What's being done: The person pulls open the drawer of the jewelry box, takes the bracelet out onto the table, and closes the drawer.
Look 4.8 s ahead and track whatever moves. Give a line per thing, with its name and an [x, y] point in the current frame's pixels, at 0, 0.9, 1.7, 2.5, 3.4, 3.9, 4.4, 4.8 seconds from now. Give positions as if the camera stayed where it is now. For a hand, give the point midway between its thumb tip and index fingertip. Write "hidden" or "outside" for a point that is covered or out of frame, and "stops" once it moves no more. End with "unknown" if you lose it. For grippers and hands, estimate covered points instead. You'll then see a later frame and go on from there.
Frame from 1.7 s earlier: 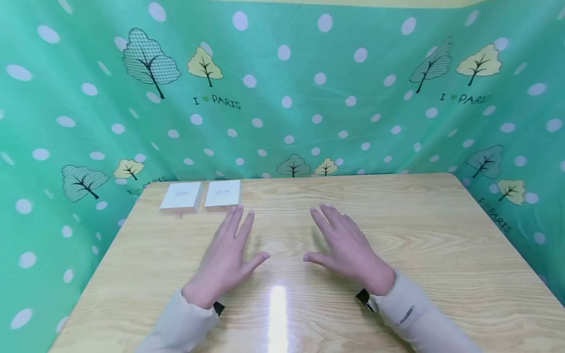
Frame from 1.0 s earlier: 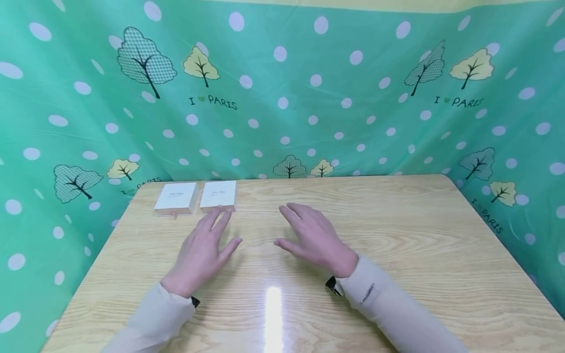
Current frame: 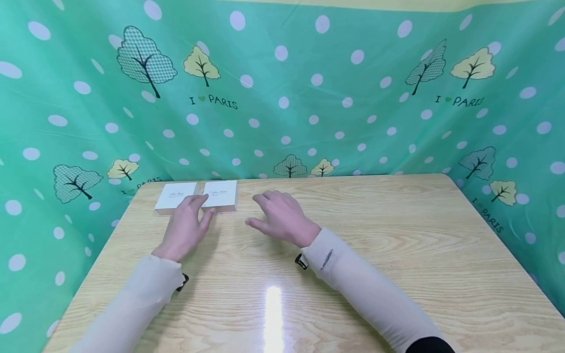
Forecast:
right hand: [246, 210] [229, 200] [228, 197] [228, 201] [230, 201] [232, 202] [235, 203] [237, 204]

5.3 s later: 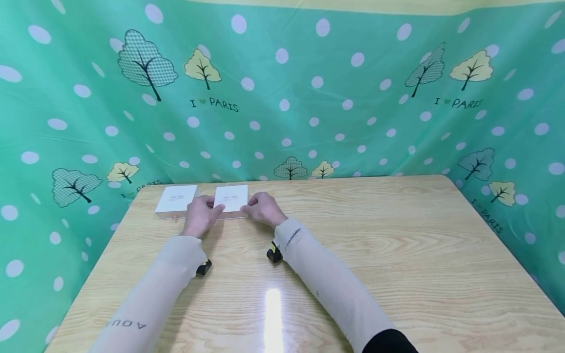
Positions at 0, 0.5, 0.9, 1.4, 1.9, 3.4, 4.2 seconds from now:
white square jewelry box: [231, 200] [233, 200] [236, 201] [237, 202] [239, 201] [246, 202] [251, 202]
left hand: [213, 204] [216, 204] [218, 204] [220, 205] [221, 205] [228, 206] [233, 207]
right hand: [241, 208] [244, 209] [246, 209] [248, 210] [249, 210] [256, 210] [262, 211]

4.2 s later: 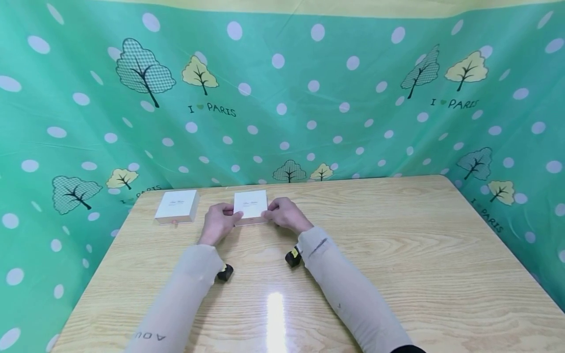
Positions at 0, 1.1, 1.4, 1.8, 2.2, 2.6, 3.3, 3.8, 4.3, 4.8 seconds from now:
white square jewelry box: [251, 206] [255, 207] [257, 207] [260, 206] [262, 207] [264, 207] stops
left hand: [232, 211] [237, 211] [238, 211] [241, 211] [243, 210] [246, 211] [249, 211] [249, 211] [248, 209] [247, 198]
right hand: [261, 215] [266, 214] [268, 215] [271, 214] [274, 214] [276, 215] stops

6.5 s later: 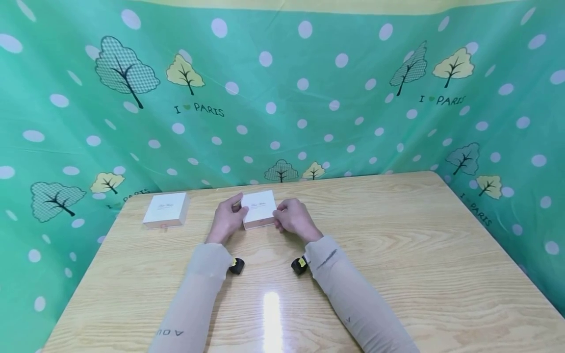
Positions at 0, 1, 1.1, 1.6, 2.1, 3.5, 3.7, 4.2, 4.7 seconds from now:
left hand: [239, 200] [239, 204] [238, 204] [239, 206] [239, 208] [242, 213] stops

